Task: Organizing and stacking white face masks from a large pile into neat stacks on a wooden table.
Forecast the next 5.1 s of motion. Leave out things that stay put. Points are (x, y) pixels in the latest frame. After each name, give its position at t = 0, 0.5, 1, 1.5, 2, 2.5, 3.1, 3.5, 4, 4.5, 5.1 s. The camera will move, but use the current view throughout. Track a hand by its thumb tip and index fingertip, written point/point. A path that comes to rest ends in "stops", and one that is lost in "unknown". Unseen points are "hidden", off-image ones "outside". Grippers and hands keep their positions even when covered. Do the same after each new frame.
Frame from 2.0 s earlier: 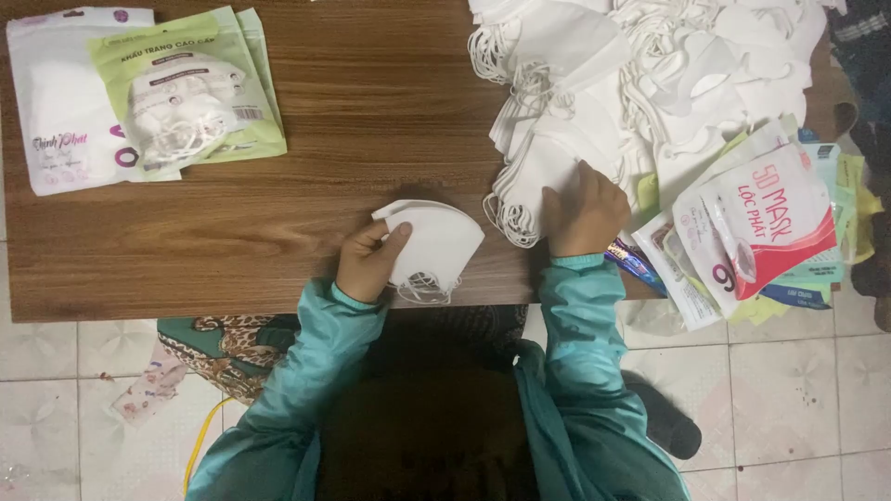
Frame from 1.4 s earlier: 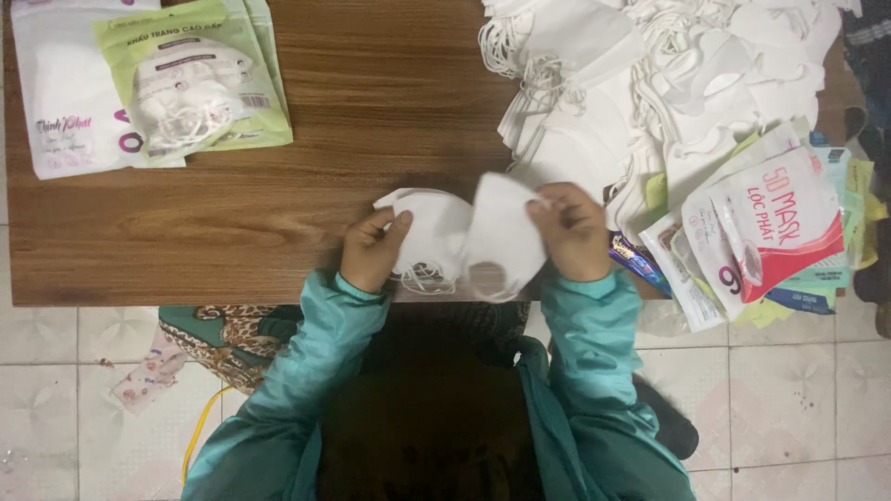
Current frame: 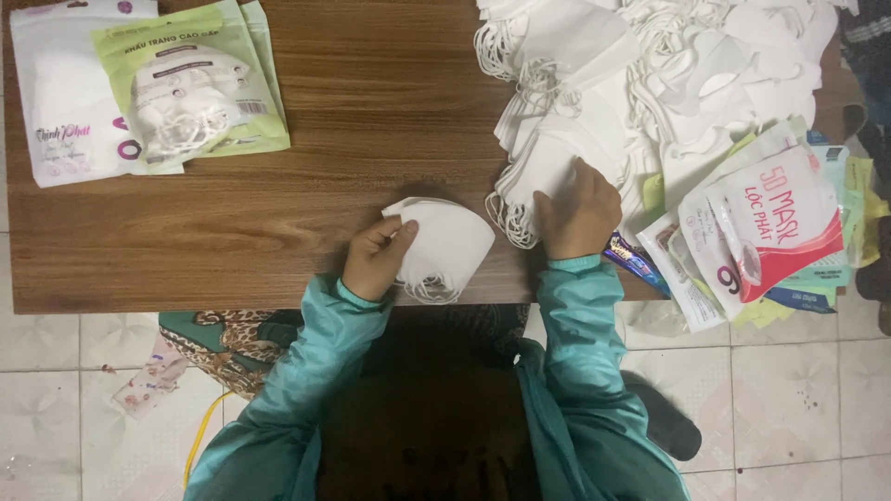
white face mask: (546, 181) (533, 199) (449, 247) (450, 249) hidden hidden hidden hidden hidden hidden hidden
white face mask: hidden hidden hidden hidden (542, 183) (539, 183) (541, 184) (533, 195) (472, 249) (449, 247) (446, 247)
right hand: (539, 196)/(578, 160) (570, 188)/(573, 183) (472, 220)/(474, 211) (493, 204)/(497, 196) (544, 194)/(585, 159) (548, 190)/(575, 176) (553, 190)/(573, 171) (554, 197)/(567, 187) (488, 230)/(495, 218) (463, 229)/(469, 219) (543, 198)/(574, 174)

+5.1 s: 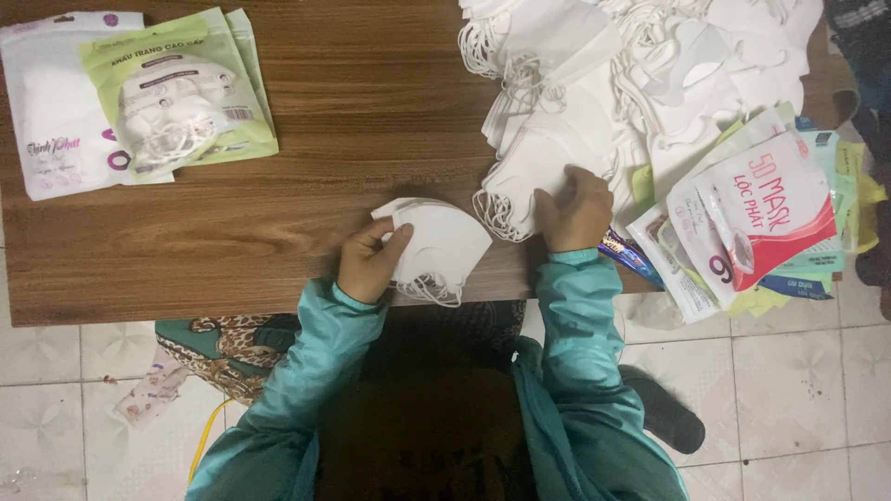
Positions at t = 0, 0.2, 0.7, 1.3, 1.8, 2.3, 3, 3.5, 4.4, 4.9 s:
stack of white face masks: (437, 246) (436, 246) (435, 245) (432, 243) (433, 243) (435, 246) (424, 239) (423, 240) (404, 241) (384, 201)
white face mask: (529, 181) (529, 181) (533, 184) (446, 243) (439, 244) hidden hidden hidden hidden hidden
white face mask: hidden hidden hidden hidden hidden (532, 184) (509, 206) (441, 233) hidden hidden
small stack of white face masks: hidden hidden hidden hidden hidden hidden hidden hidden (463, 250) (440, 256)
left hand: (406, 232)/(411, 230) (405, 233)/(409, 230) (404, 230)/(408, 227) (401, 226)/(408, 224) (403, 229)/(408, 226) (407, 229)/(410, 226) (407, 213)/(401, 206) (400, 217)/(408, 212) (384, 223)/(397, 222) (421, 254)/(427, 230)
right hand: (537, 194)/(567, 169) (548, 191)/(567, 179) (566, 184)/(575, 184) (474, 219)/(481, 207) (525, 185)/(535, 177) (542, 195)/(568, 175) (545, 193)/(550, 182) (475, 209)/(474, 191) (494, 222)/(493, 211) (461, 234)/(459, 225)

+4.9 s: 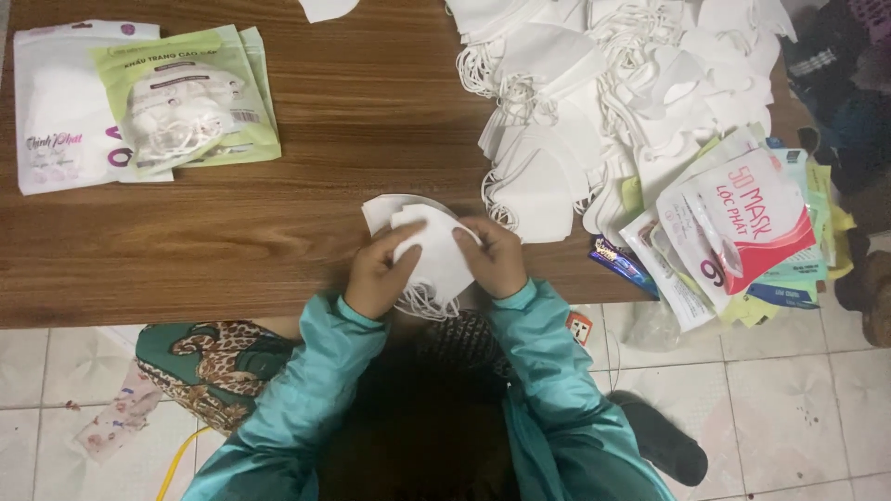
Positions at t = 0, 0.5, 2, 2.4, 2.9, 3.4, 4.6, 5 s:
small stack of white face masks: (436, 253) (438, 236) (429, 214) (428, 230) (432, 247) (440, 268) (437, 255) (433, 251)
white face mask: hidden (532, 187) (512, 207) (507, 243) (489, 281) (446, 285) (440, 259) hidden
left hand: (418, 250)/(424, 227) (415, 229)/(422, 218) (411, 209)/(414, 197) (410, 227)/(413, 219) (418, 244)/(424, 236) (427, 257)/(432, 255) (405, 241)/(410, 242) (399, 238)/(405, 237)
right hand: (455, 233)/(453, 225) (527, 208)/(565, 179) (540, 195)/(544, 186) (533, 223)/(530, 218) (500, 259)/(493, 256) (457, 257)/(458, 244) (511, 228)/(550, 197) (548, 216)/(553, 211)

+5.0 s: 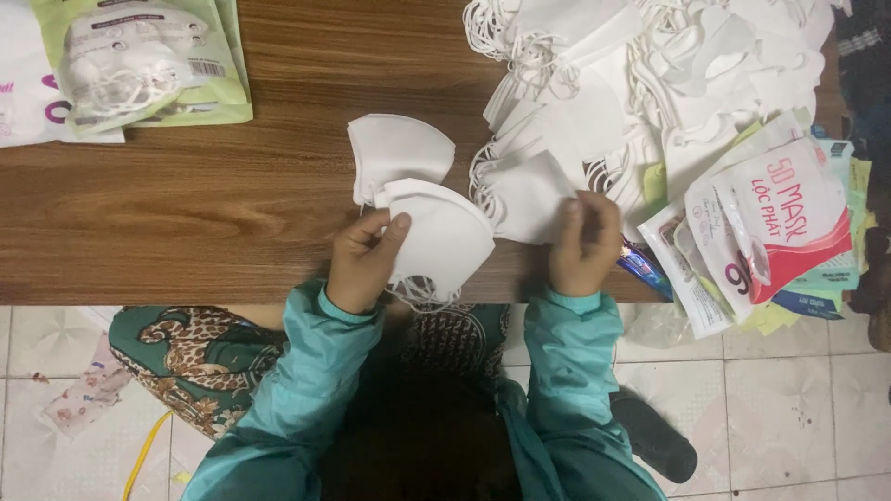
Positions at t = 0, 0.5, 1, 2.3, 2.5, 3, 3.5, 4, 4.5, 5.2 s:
white face mask: (530, 198) (487, 260) (458, 261) (445, 245) hidden hidden hidden hidden hidden hidden
white face mask: hidden (527, 177) (527, 177) (515, 191) (530, 195) (467, 258) (455, 263) (448, 238) hidden hidden
white face mask: hidden hidden hidden hidden hidden (522, 176) (522, 176) (518, 188) (543, 186) (454, 257)
left hand: (401, 221)/(408, 220) (411, 223)/(417, 222) (422, 228)/(433, 226) (408, 221)/(420, 220) (406, 219)/(418, 218) (418, 227)/(426, 225) (430, 236)/(435, 233) (406, 222)/(412, 216) (403, 219)/(409, 215) (413, 225)/(422, 222)
right hand: (572, 202)/(577, 197) (519, 226)/(521, 219) (487, 230)/(485, 223) (535, 199)/(553, 194) (576, 195)/(582, 193) (492, 231)/(497, 223) (475, 238)/(479, 229) (525, 204)/(564, 176) (570, 191)/(576, 186) (475, 234)/(477, 223)

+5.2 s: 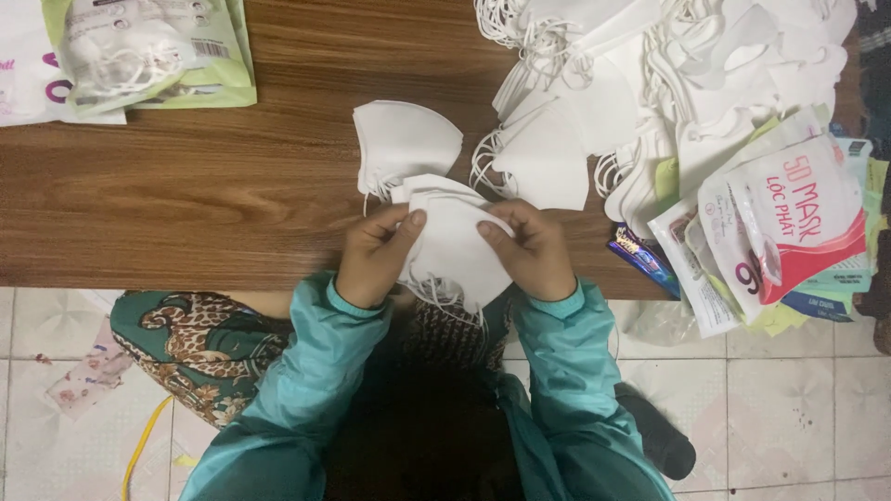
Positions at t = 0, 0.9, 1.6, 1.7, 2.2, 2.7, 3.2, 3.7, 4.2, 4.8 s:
white face mask: (543, 163) (543, 163) (543, 163) (542, 160) (539, 163) (532, 169) (532, 170) (547, 199) (509, 216) (488, 237)
left hand: (419, 216)/(429, 214) (415, 218)/(423, 217) (405, 211)/(412, 206) (405, 212)/(412, 208) (409, 209)/(415, 203) (408, 209)/(414, 205) (408, 210)/(412, 205) (406, 210)/(410, 205) (408, 209)/(414, 205) (416, 217)/(422, 215)
right hand: (482, 228)/(485, 216) (514, 206)/(514, 199) (562, 201)/(600, 176) (565, 198)/(591, 178) (577, 197)/(588, 185) (565, 204)/(569, 188) (552, 207)/(567, 185) (572, 211)/(579, 194) (510, 237)/(523, 187) (479, 244)/(468, 198)

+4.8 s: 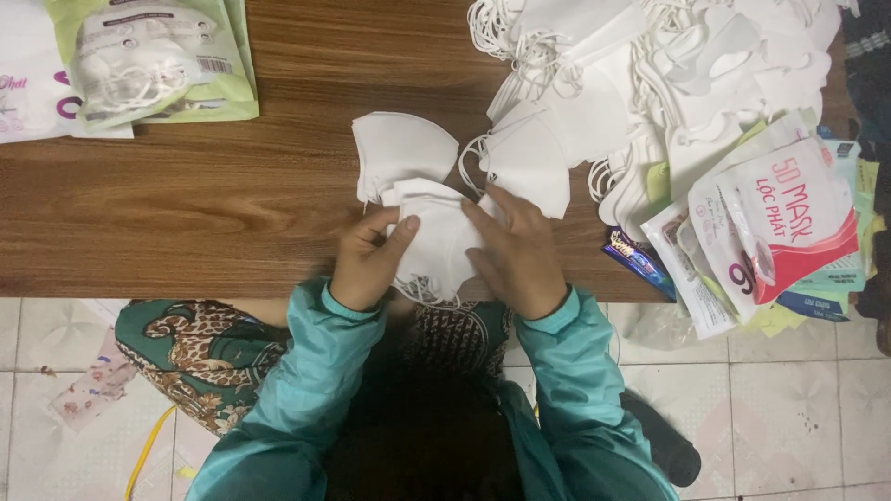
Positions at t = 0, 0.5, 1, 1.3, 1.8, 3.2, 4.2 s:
small stack of white face masks: (434, 238) (434, 229) (430, 181) (423, 178) (405, 158) stops
white face mask: (483, 239) (488, 250) (493, 259) (477, 247) (446, 244) (413, 234) (397, 223)
white face mask: hidden hidden (530, 160) (530, 160) (530, 160) (519, 161) (508, 199)
small bunch of white face masks: hidden hidden hidden hidden (528, 154) (522, 155) (505, 199)
left hand: (413, 222)/(419, 220) (410, 217)/(416, 215) (400, 156)/(403, 153) (390, 152)/(391, 142) (407, 212)/(414, 201) (367, 212)/(376, 200) (345, 205)/(351, 194)
right hand: (476, 248)/(463, 203) (514, 243)/(518, 234) (531, 229)/(540, 225) (516, 220)/(523, 221) (485, 220)/(492, 220) (528, 188)/(578, 146) (522, 215)/(521, 171)

